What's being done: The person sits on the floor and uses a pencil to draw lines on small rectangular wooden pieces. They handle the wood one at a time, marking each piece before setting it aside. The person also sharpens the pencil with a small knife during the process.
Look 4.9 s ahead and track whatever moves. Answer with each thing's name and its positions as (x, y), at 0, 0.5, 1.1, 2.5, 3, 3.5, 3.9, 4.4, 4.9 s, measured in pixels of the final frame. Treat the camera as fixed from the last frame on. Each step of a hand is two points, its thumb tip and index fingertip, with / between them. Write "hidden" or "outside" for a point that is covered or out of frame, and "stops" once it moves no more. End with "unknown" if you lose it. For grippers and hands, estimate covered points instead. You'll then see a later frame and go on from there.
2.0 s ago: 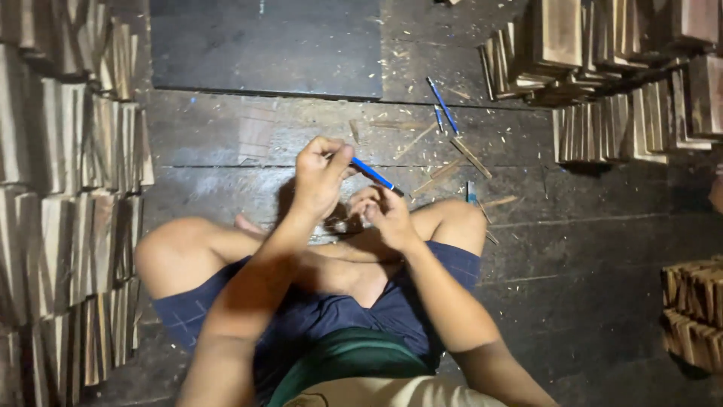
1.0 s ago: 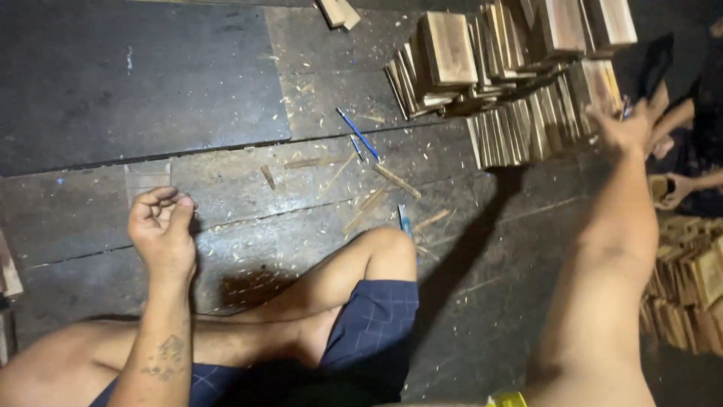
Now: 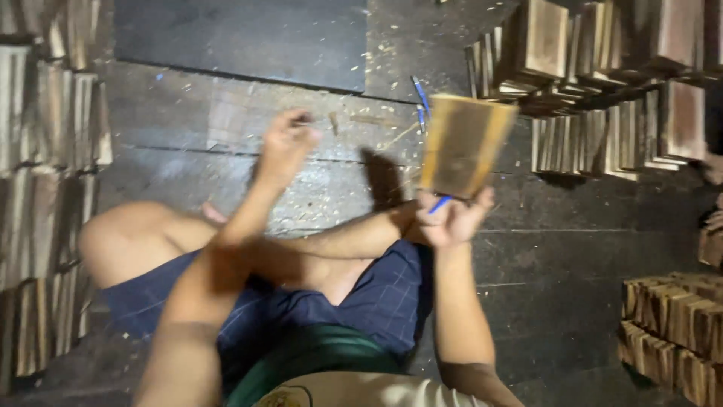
blue mechanical pencil with black cap: (442, 203) (363, 193) hidden (358, 146) (328, 131) (311, 143) (324, 146) (321, 144) (318, 143)
wooden board with yellow edges: (465, 147) (307, 148) (240, 169) (305, 135) (291, 123) (284, 120) (292, 115) stops
clear plastic template with lines: (230, 118) (230, 118) (230, 118) (230, 118) (240, 113) (238, 112) (287, 112) (294, 118) (293, 118)
left hand: (317, 133)/(303, 109) (310, 127)/(310, 120) (246, 106)/(290, 136) (284, 101)/(288, 112) (247, 128)/(224, 103) (261, 124)/(232, 104) (300, 139)/(283, 115) (288, 137)/(283, 113) (286, 140)/(282, 109)
right hand: (493, 188)/(455, 171) (365, 175)/(357, 174) (274, 238)/(282, 207) (336, 143)/(344, 124) (303, 135)/(316, 120) (292, 159)/(309, 132) (307, 163)/(322, 131) (298, 155)/(304, 132) (299, 154)/(305, 132)

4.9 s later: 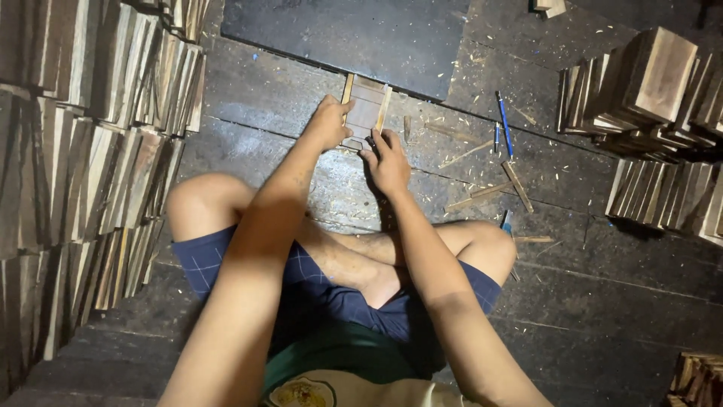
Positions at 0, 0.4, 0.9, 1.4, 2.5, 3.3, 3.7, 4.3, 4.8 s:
blue mechanical pencil with black cap: (383, 144) (380, 142) (413, 115) (401, 105) (387, 148) (401, 110) (406, 91) (399, 118) (389, 141)
right hand: (362, 152)/(373, 131) (372, 147)/(379, 135) (408, 108)/(416, 110) (392, 102)/(402, 108) (379, 142)/(389, 148) (389, 108)/(398, 113) (393, 92)/(403, 98) (385, 117)/(395, 118) (379, 136)/(388, 140)

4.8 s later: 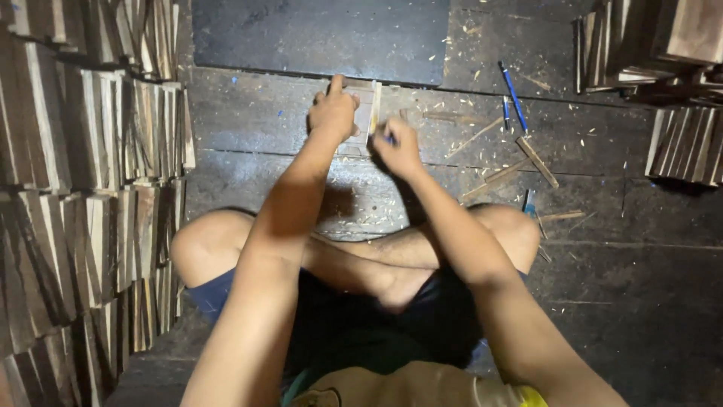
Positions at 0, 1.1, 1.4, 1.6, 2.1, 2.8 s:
blue mechanical pencil with black cap: (387, 138) (360, 161) (360, 163) (362, 161) (363, 161) (355, 163)
left hand: (356, 130)/(357, 107) (357, 129)/(322, 89) (357, 130)/(326, 96) stops
right hand: (377, 134)/(387, 138) (354, 157)/(366, 168) (353, 158)/(365, 169) (355, 156)/(366, 166) (353, 158)/(364, 168) (350, 156)/(358, 168)

